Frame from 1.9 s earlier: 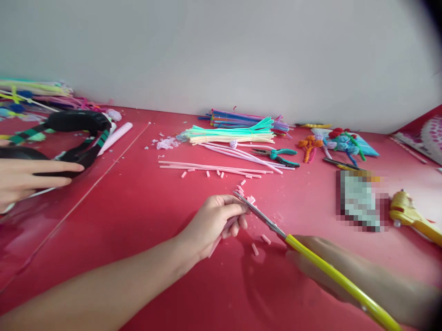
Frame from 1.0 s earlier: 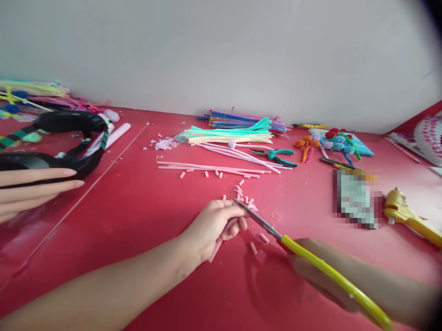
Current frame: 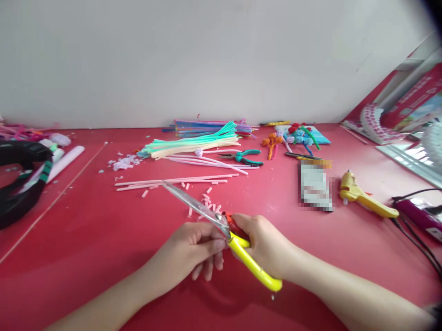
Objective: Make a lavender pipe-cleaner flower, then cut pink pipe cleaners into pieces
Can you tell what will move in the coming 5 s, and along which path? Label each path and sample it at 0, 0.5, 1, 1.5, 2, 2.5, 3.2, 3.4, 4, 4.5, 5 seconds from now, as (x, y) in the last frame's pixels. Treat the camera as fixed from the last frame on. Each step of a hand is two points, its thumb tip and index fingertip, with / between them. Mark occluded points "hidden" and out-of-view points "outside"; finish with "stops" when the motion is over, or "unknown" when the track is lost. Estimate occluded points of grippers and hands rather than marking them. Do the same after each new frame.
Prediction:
scissors with yellow and red handles: (231, 237) (239, 220) (239, 223) (236, 226) (263, 227) (267, 257) (265, 262) (265, 259) (262, 261) (253, 253) (244, 238)
small bunch of pink pipe cleaners: (218, 245) (228, 239) (225, 242) (222, 243) (205, 225) (201, 224) (203, 226) (203, 225) (203, 225) (204, 226) (195, 232)
left hand: (225, 240)/(225, 253) (236, 235)/(234, 246) (230, 240)/(228, 254) (226, 241)/(222, 256) (209, 221)/(209, 234) (205, 220)/(209, 230) (208, 224)/(211, 234) (207, 224)/(211, 231) (208, 224)/(209, 235) (210, 223)/(212, 233) (209, 220)/(211, 226)
right hand: (231, 245)/(239, 243) (240, 238)/(244, 237) (242, 241)/(244, 240) (236, 243)/(240, 241) (257, 249)/(272, 248) (265, 280)/(269, 278) (254, 274)/(272, 292) (253, 274)/(273, 292) (254, 270)/(271, 294) (245, 272)/(262, 292) (252, 279)/(279, 283)

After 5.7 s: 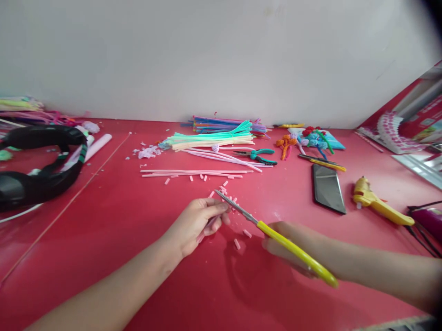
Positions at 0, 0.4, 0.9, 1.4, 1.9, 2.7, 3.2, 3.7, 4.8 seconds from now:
scissors with yellow and red handles: (252, 209) (248, 198) (250, 219) (266, 211) (279, 218) (279, 244) (272, 242) hidden (263, 198)
small bunch of pink pipe cleaners: (213, 220) (220, 240) (240, 232) (244, 231) (218, 204) (227, 208) (225, 208) (219, 215) (223, 232)
left hand: (230, 207)/(230, 216) (241, 224)/(242, 235) (246, 231)/(244, 244) (249, 232)/(246, 246) (223, 200)/(223, 212) (230, 209)/(232, 215) (227, 207)/(229, 214) (225, 209)/(230, 213) (238, 216)/(238, 227)

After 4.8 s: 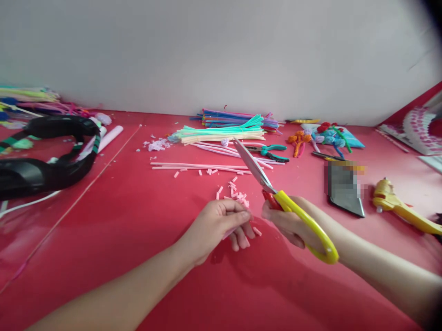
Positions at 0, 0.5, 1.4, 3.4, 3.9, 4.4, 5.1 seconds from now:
scissors with yellow and red handles: (277, 195) (268, 215) (290, 219) (290, 239) (288, 239) (282, 237) (275, 234)
small bunch of pink pipe cleaners: (235, 228) (254, 226) (234, 198) (239, 202) (238, 202) (237, 206) (231, 214)
left hand: (250, 212)/(251, 223) (258, 225)/(258, 236) (238, 197)/(240, 208) (242, 203)/(244, 211) (241, 203)/(244, 211) (242, 206)/(245, 213) (240, 207)/(244, 212)
right hand: (266, 216)/(276, 227) (261, 226)/(266, 229) (286, 239)/(302, 248) (294, 256)/(302, 274) (292, 253)/(297, 273) (283, 250)/(284, 266) (272, 240)/(279, 266)

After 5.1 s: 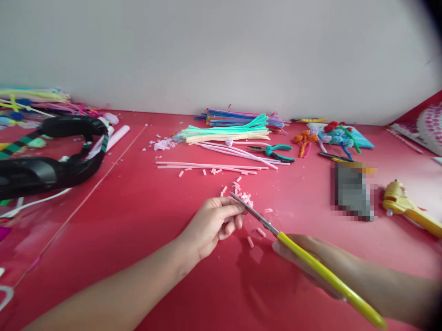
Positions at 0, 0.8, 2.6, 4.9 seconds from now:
scissors with yellow and red handles: (279, 235) (280, 183) (312, 251) (279, 237)
small bunch of pink pipe cleaners: (235, 214) (251, 222) (238, 198) (238, 203)
left hand: (245, 208)/(249, 212) (257, 216)/(257, 231) (239, 201)/(242, 210) (239, 206)/(243, 211)
right hand: (276, 241)/(283, 268) (266, 210)/(264, 216) (307, 266)/(316, 277) (271, 252)/(289, 280)

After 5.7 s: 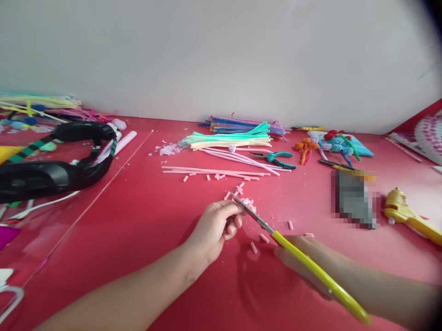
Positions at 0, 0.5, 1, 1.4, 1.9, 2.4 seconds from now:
scissors with yellow and red handles: (274, 234) (278, 202) (279, 220) (287, 213) (282, 212) (313, 249)
small bunch of pink pipe cleaners: (240, 209) (258, 222) (264, 234) (264, 228) (262, 229) (247, 206)
left hand: (242, 210)/(243, 215) (260, 219)/(262, 233) (267, 233)/(264, 247) (267, 231)/(267, 243) (263, 231)/(265, 248) (248, 207)/(251, 218)
right hand: (275, 258)/(290, 272) (268, 220)/(276, 231) (268, 233)/(274, 238) (272, 227)/(277, 233) (270, 228)/(278, 234) (310, 268)/(320, 278)

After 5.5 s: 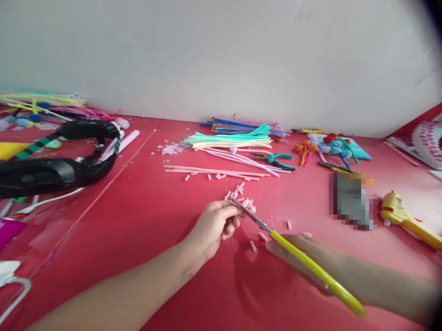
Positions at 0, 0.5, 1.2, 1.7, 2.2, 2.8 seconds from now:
scissors with yellow and red handles: hidden (274, 232) (299, 197) (331, 215) (317, 209) (307, 205)
left hand: (240, 211)/(244, 216) (244, 212)/(246, 217) (247, 205)/(252, 212) (246, 202)/(248, 209) (251, 216)/(249, 222) (198, 185)/(201, 186)

